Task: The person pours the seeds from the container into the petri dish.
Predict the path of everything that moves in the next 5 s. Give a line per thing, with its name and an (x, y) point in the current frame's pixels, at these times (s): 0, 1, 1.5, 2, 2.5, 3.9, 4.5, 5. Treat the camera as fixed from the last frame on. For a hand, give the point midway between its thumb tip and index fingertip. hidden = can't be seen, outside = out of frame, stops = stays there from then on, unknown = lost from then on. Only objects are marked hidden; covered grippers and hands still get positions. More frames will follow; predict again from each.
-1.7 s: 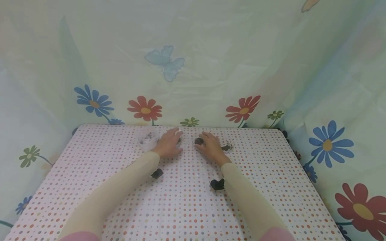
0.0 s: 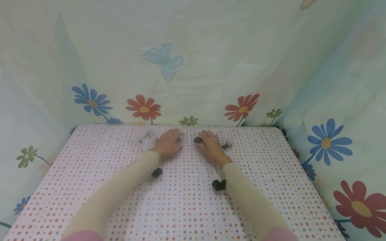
right hand: (206, 139) (206, 144) (206, 147) (208, 150) (209, 154) (205, 165) unknown

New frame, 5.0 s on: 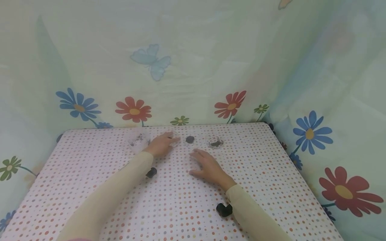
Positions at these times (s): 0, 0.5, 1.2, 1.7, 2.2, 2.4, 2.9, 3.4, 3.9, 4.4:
clear petri dish lid: (196, 161) (196, 159) (197, 156) (195, 151) (194, 149) (194, 147) (194, 147) stops

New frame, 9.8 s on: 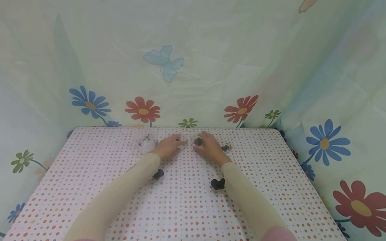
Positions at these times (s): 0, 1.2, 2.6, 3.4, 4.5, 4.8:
right hand: (205, 140) (212, 142) (218, 146) (222, 149) (226, 156) (229, 157)

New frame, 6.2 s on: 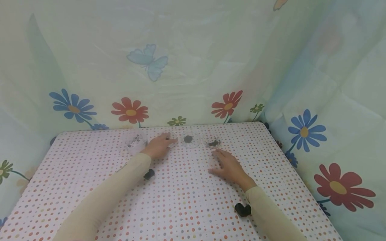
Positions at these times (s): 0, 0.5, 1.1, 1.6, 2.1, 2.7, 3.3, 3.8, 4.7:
clear petri dish lid: (217, 159) (217, 159) (217, 158) (217, 155) (217, 153) (216, 152) (214, 151) (214, 150) (213, 147)
right hand: (219, 161) (220, 161) (221, 157) (221, 154) (221, 152) (221, 152) (219, 151) (219, 150) (218, 147)

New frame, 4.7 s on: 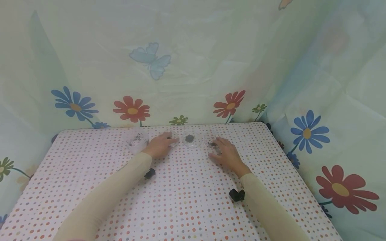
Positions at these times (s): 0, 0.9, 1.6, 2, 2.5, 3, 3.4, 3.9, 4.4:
clear petri dish lid: (215, 147) (214, 145) (214, 143) (213, 142) (213, 141) stops
right hand: (220, 147) (219, 145) (218, 143) (218, 142) (217, 141) (216, 139) stops

